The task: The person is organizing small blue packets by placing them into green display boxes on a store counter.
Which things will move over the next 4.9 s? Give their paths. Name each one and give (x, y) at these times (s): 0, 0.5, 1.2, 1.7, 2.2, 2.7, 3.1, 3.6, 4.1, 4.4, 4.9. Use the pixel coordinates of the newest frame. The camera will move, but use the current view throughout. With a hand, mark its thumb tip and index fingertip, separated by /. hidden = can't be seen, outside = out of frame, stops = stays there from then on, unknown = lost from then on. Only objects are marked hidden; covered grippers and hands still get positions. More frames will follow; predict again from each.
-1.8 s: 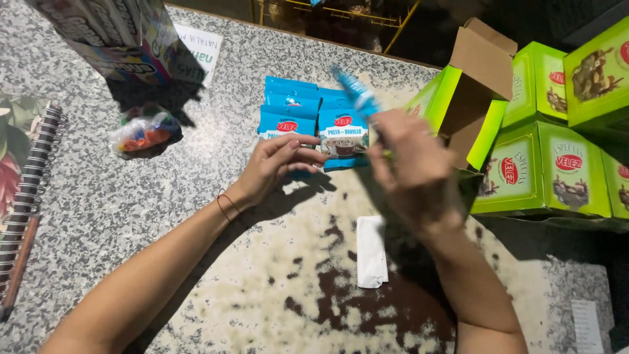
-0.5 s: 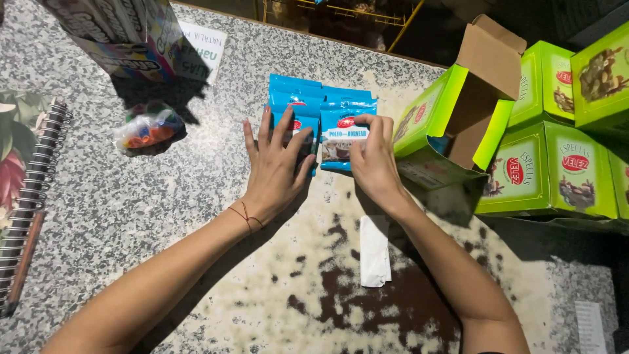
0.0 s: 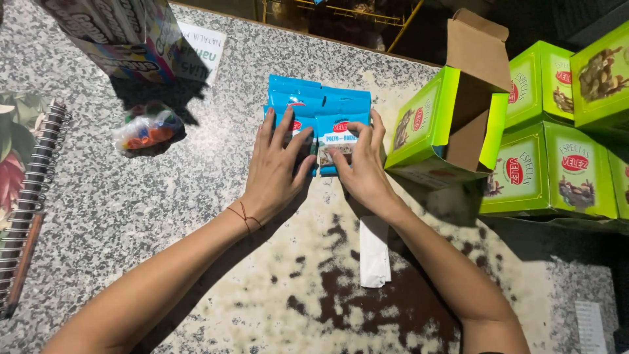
blue baking powder packet: hidden hidden hidden hidden hidden (494, 113) (354, 169) (294, 148) (325, 130) (335, 134) (328, 125)
folded white paper napkin: (374, 252) (374, 252) (374, 252) (374, 252) (374, 252) (374, 252) (374, 252) (374, 252) (377, 261) (375, 241) (343, 140)
left hand: (315, 157)/(311, 129) (317, 158)/(313, 128) (319, 157)/(313, 128) (319, 158)/(313, 129) (320, 158)/(312, 131) (323, 162)/(316, 130) (343, 204)/(299, 141) (302, 161)/(306, 120) (325, 127)/(324, 128) (329, 123)/(343, 133) (318, 111)/(338, 123)
right hand: (330, 152)/(348, 128) (343, 141)/(360, 103) (422, 139)/(438, 125) (425, 154)/(431, 145) (446, 132)/(445, 137) (513, 89)/(525, 57) (368, 135)/(370, 114) (353, 260)/(346, 208) (378, 265)/(380, 238) (381, 250)/(362, 208) (346, 154)/(344, 159)

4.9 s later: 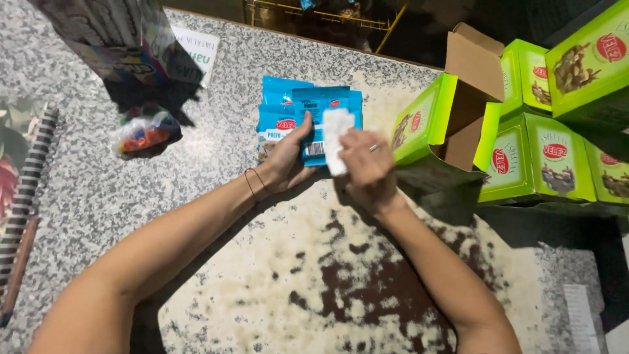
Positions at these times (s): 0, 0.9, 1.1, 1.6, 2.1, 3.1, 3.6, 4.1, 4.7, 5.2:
blue baking powder packet: (322, 124) (311, 111) (319, 117) (322, 122) (337, 127) (323, 130) (336, 139) (319, 108) (309, 106) (323, 116)
folded white paper napkin: (338, 138) (344, 132) (348, 129) (340, 123) (313, 131) (337, 130) (376, 155) (319, 151) (342, 132) (316, 141)
left hand: (313, 110)/(332, 121) (301, 102)/(330, 107) (312, 114)/(328, 120) (311, 115)/(337, 122) (296, 118)/(340, 125) (306, 153)/(315, 86) (342, 148)/(342, 128) (306, 116)/(318, 129) (297, 114)/(312, 119) (295, 112)/(329, 118)
right hand: (342, 151)/(340, 156) (359, 157)/(335, 129) (364, 154)/(347, 127) (305, 183)/(336, 119) (293, 211)/(300, 146) (337, 168)/(337, 127) (340, 145)/(347, 144) (321, 169)/(304, 162) (358, 156)/(333, 125) (295, 188)/(301, 142)

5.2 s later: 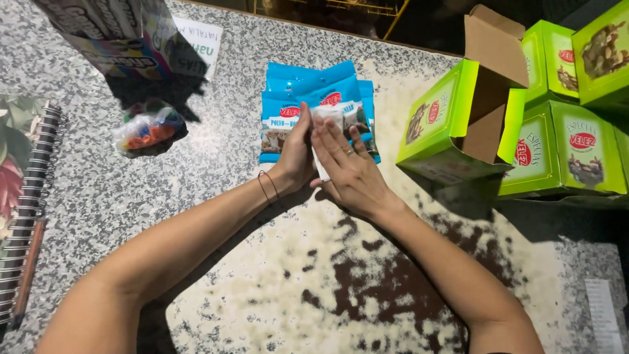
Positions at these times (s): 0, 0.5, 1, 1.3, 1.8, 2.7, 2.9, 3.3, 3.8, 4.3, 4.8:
blue baking powder packet: (368, 133) (368, 133) (368, 133) (368, 133) (368, 133) (368, 133) (368, 133) (368, 133) (346, 147) (375, 114) (331, 120)
blue baking powder packet: (333, 106) (328, 116) (350, 117) (337, 126) (456, 89) hidden hidden hidden hidden hidden hidden
folded white paper napkin: (325, 133) (348, 118) (326, 123) (359, 114) (520, 112) (495, 101) (490, 99) (374, 108) (361, 129) (394, 93) (385, 109)
left hand: (303, 102)/(339, 108) (318, 106)/(332, 118) (306, 106)/(350, 114) (329, 115)/(324, 140) (324, 126)/(336, 109) (328, 123)/(340, 110) (349, 132)/(346, 114) (341, 129)/(336, 103) (331, 124)/(333, 97) (348, 131)/(327, 88) (323, 108)/(338, 117)
right hand: (305, 182)/(310, 134) (306, 190)/(336, 116) (299, 207)/(312, 130) (324, 167)/(363, 97) (477, 98)/(539, 97) (476, 121)/(461, 109) (498, 113)/(493, 80) (386, 138)/(363, 107) (343, 172)/(353, 127) (391, 126)/(391, 93) (373, 130)/(376, 94)

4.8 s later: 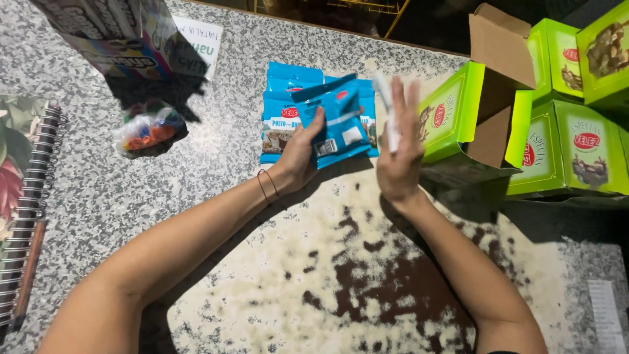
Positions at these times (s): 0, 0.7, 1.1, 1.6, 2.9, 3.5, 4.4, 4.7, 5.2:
blue baking powder packet: (332, 121) (318, 108) (328, 120) (344, 122) (336, 131) (355, 118) (321, 103) (313, 106) (334, 112)
folded white paper napkin: (386, 110) (342, 123) (368, 118) (342, 123) (354, 121) (395, 151) (318, 139) (343, 118) (325, 130)
left hand: (323, 109)/(339, 118) (310, 91)/(344, 99) (321, 109)/(338, 111) (312, 100)/(344, 106) (304, 93)/(359, 94) (345, 132)/(316, 75) (298, 91)/(342, 106) (287, 95)/(327, 104) (302, 99)/(347, 108)
right hand: (374, 131)/(377, 95) (352, 156)/(326, 128) (374, 137)/(368, 100) (303, 184)/(328, 117) (311, 167)/(357, 102) (370, 136)/(373, 125) (318, 178)/(302, 153) (324, 165)/(328, 122) (307, 185)/(306, 140)

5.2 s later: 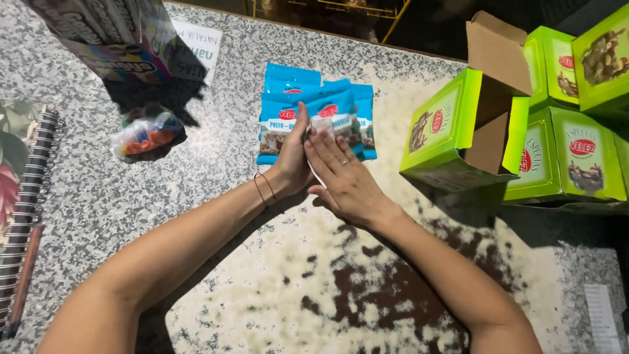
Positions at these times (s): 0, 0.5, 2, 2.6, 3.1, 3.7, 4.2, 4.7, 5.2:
blue baking powder packet: (331, 118) (330, 127) (473, 82) hidden hidden (463, 147) stops
blue baking powder packet: (278, 127) (278, 127) (278, 127) (278, 127) (278, 127) (278, 127) (292, 130) (274, 100) (324, 104)
folded white paper napkin: (322, 136) (349, 120) (529, 113) (477, 123) (490, 84) (366, 110) (365, 107) (360, 104) (341, 114)
left hand: (300, 105)/(344, 114) (308, 94)/(312, 98) (319, 128)/(329, 106) (325, 126)/(332, 108) (345, 139)/(340, 114) (327, 138)/(312, 104) (304, 143)/(272, 104) (298, 116)/(242, 95) (307, 78)/(342, 87)
right hand: (304, 191)/(303, 146) (309, 187)/(340, 115) (492, 93)/(564, 96) (457, 137)/(461, 122) (485, 97)/(489, 71) (369, 145)/(345, 112) (367, 140)/(345, 111) (374, 137)/(361, 100) (357, 142)/(341, 119)

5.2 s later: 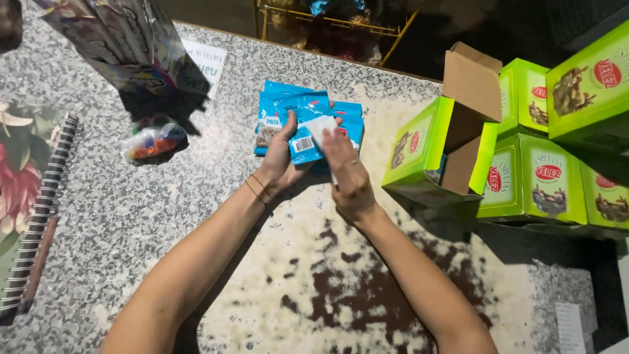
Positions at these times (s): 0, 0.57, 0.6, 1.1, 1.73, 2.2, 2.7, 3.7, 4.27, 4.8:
blue baking powder packet: (309, 126) (304, 119) (304, 119) (316, 125) (316, 140) (334, 138) (317, 142) (318, 130) (304, 115) (306, 122)
folded white paper napkin: (322, 136) (315, 137) (317, 136) (311, 142) (341, 123) (311, 129) (339, 125) (363, 148) (298, 151) (342, 119)
left hand: (296, 101)/(329, 109) (287, 99)/(323, 111) (287, 98)/(325, 107) (293, 122)/(320, 136) (306, 115)/(332, 121) (287, 116)/(329, 124) (281, 115)/(339, 113) (333, 139)/(330, 122) (288, 110)/(325, 114) (298, 115)/(323, 117)
right hand: (338, 161)/(321, 141) (327, 169)/(302, 145) (328, 168)/(303, 143) (317, 174)/(294, 153) (326, 157)/(333, 125) (290, 198)/(300, 140) (290, 188)/(333, 126) (345, 139)/(354, 132) (307, 178)/(291, 164) (345, 151)/(336, 125)

